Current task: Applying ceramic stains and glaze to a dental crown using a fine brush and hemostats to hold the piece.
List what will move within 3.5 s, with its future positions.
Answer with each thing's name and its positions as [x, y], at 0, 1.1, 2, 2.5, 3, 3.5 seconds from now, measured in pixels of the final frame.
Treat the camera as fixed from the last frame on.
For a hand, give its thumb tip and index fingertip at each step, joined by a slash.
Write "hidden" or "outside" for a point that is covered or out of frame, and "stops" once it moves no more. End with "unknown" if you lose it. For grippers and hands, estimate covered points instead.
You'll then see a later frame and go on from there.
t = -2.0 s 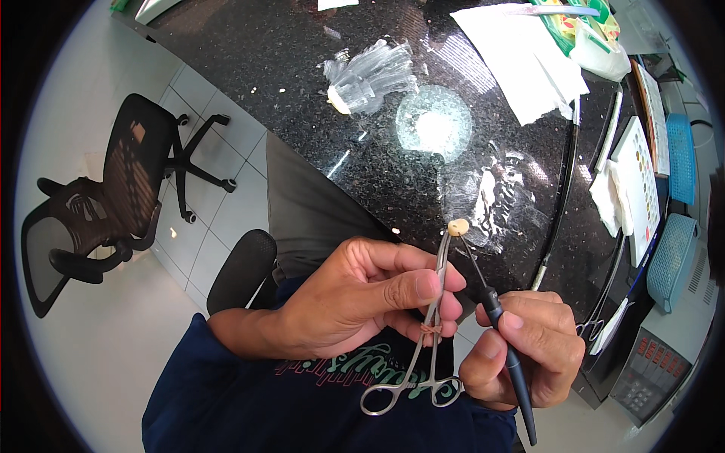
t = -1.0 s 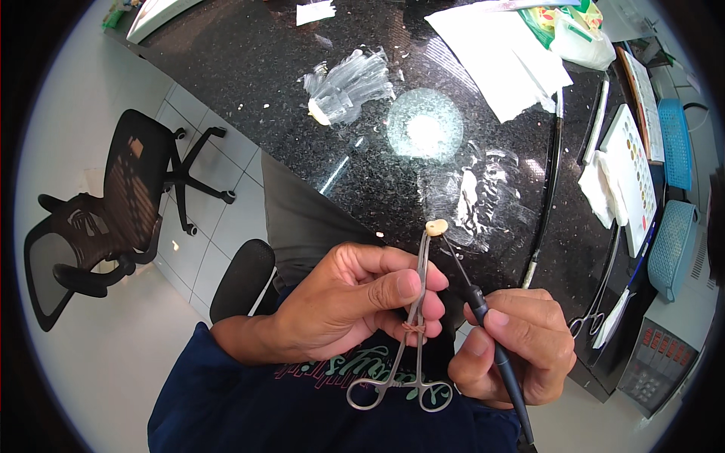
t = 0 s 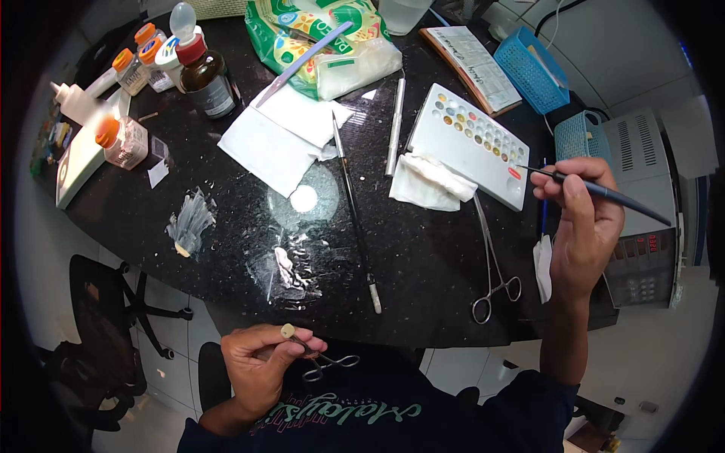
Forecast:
ceramic dental crown: [288, 331] hidden hidden hidden [318, 336] [334, 320]
fine brush with dark blue handle: [596, 189] [513, 84] [514, 86] [512, 91] [570, 264] [401, 375]
left hand: [299, 341]/[304, 336] [299, 342]/[292, 344] [300, 344]/[295, 342] [300, 355]/[296, 352] [313, 340]/[313, 335] [324, 339]/[321, 329]
right hand: [570, 176]/[560, 163] [482, 94]/[479, 97] [481, 97]/[481, 102] [479, 102]/[478, 108] [585, 282]/[582, 242] [382, 374]/[399, 364]

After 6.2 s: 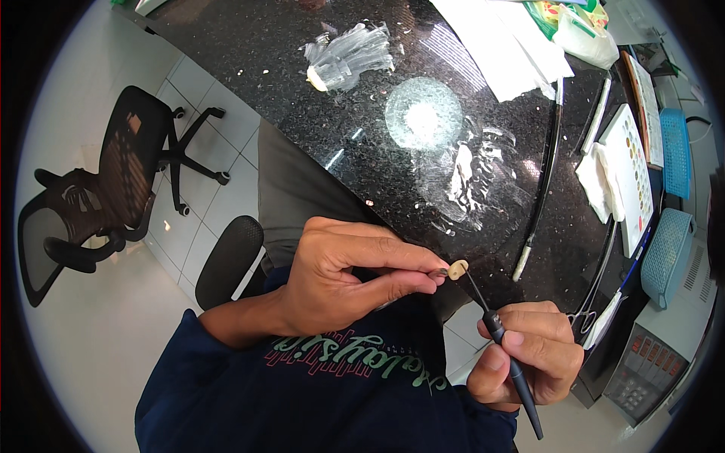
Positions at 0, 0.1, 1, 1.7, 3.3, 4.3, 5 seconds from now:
steel hemostat with rubber band: [437, 274] [438, 274] [437, 274] [436, 274] [434, 275] [420, 289] [420, 292]
ceramic dental crown: [458, 270] [458, 269] [457, 269] [456, 270] [455, 271] [448, 256] [453, 261]
fine brush with dark blue handle: [506, 348] [509, 347] [507, 348] [501, 355] [495, 352] [523, 343] [498, 349]
right hand: [472, 337]/[511, 337] [475, 336]/[515, 336] [476, 339]/[515, 339] [484, 348]/[512, 344] [482, 347]/[510, 344] [499, 354]/[524, 342] [482, 351]/[510, 345]

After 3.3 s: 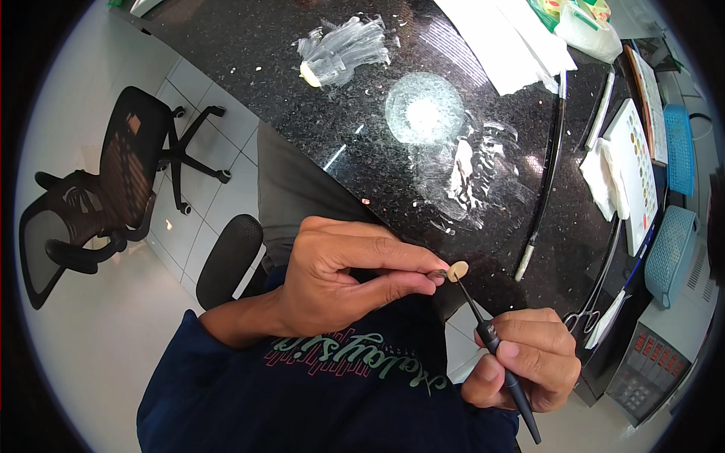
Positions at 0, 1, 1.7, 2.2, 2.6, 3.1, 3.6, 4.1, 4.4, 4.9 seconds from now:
steel hemostat with rubber band: [436, 275] [422, 289] [422, 292] [424, 293] [424, 293] [424, 293] [423, 293] [424, 293] [426, 293] [420, 308]
ceramic dental crown: [458, 271] [450, 255] [455, 261] [456, 261] [457, 262] [456, 263] [457, 264] [459, 265] [459, 264] [453, 230]
fine brush with dark blue handle: [498, 356] [528, 346] [502, 353] [506, 352] [506, 351] [510, 348] [511, 349] [503, 354] [502, 355] [500, 349]
right hand: [485, 351]/[514, 348] [503, 358]/[529, 346] [485, 355]/[514, 349] [491, 352]/[518, 346] [493, 351]/[518, 346] [497, 346]/[521, 343] [497, 353]/[524, 345] [488, 359]/[515, 350] [487, 359]/[514, 353] [474, 344]/[513, 344]

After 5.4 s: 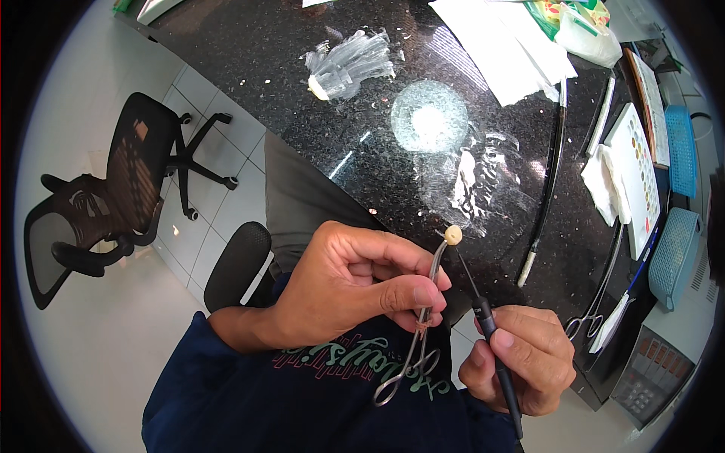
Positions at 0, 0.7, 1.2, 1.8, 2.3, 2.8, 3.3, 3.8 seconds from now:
steel hemostat with rubber band: [425, 315] [408, 326] [419, 332] [427, 324] [415, 298] [405, 299] [404, 304] [415, 307]
ceramic dental crown: [453, 234] [435, 232] [448, 242] [462, 234] [415, 254] [396, 271] [389, 278] [410, 281]
fine brush with dark blue handle: [495, 340] [616, 345] [621, 282] [634, 309] [664, 322] [703, 174] [681, 176] [631, 150]
left hand: [433, 288]/[436, 277] [408, 277]/[423, 293] [412, 285]/[435, 299] [426, 269]/[444, 296] [408, 283]/[421, 271] [396, 283]/[407, 277] [394, 289]/[405, 281] [400, 297]/[414, 285]
right hand: [473, 342]/[502, 332] [608, 349]/[628, 326] [612, 261]/[625, 245] [641, 292]/[639, 278] [665, 314]/[670, 299] [681, 148]/[678, 151] [659, 154]/[657, 155] [602, 127]/[605, 93]

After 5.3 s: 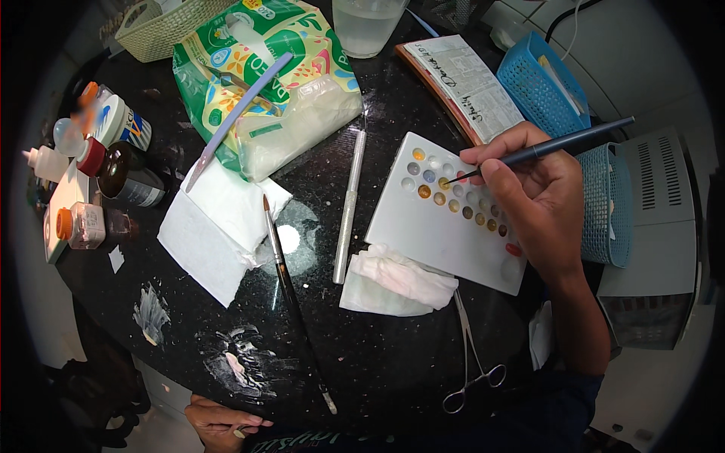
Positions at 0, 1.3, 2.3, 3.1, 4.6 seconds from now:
ceramic dental crown: [239, 433] [289, 404] [289, 411] stops
fine brush with dark blue handle: [540, 149] outside outside outside outside
left hand: [253, 424]/[253, 421] [275, 410]/[275, 401] [269, 413]/[267, 405] stops
right hand: [489, 163]/[485, 161] outside/[539, 447] outside outside outside

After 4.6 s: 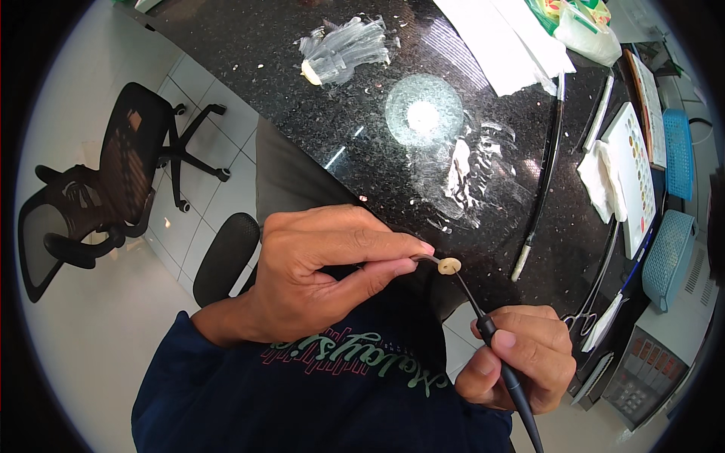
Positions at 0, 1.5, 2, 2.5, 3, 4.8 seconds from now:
steel hemostat with rubber band: [424, 257] [423, 257] [424, 258] [397, 279] hidden hidden
ceramic dental crown: [449, 266] [448, 266] [449, 266] [394, 259] [332, 277] [325, 291]
fine brush with dark blue handle: [503, 360] [503, 359] [501, 363] [683, 298] [683, 175] [680, 181]
left hand: [405, 262]/[421, 246] [405, 263]/[422, 247] [403, 261]/[421, 248] [387, 260]/[399, 250] [368, 268]/[345, 262] [357, 291]/[340, 273]
right hand: [478, 347]/[508, 335] [480, 347]/[509, 339] [477, 347]/[508, 339] [686, 302]/[681, 269] [664, 162]/[659, 158] [656, 170]/[653, 172]

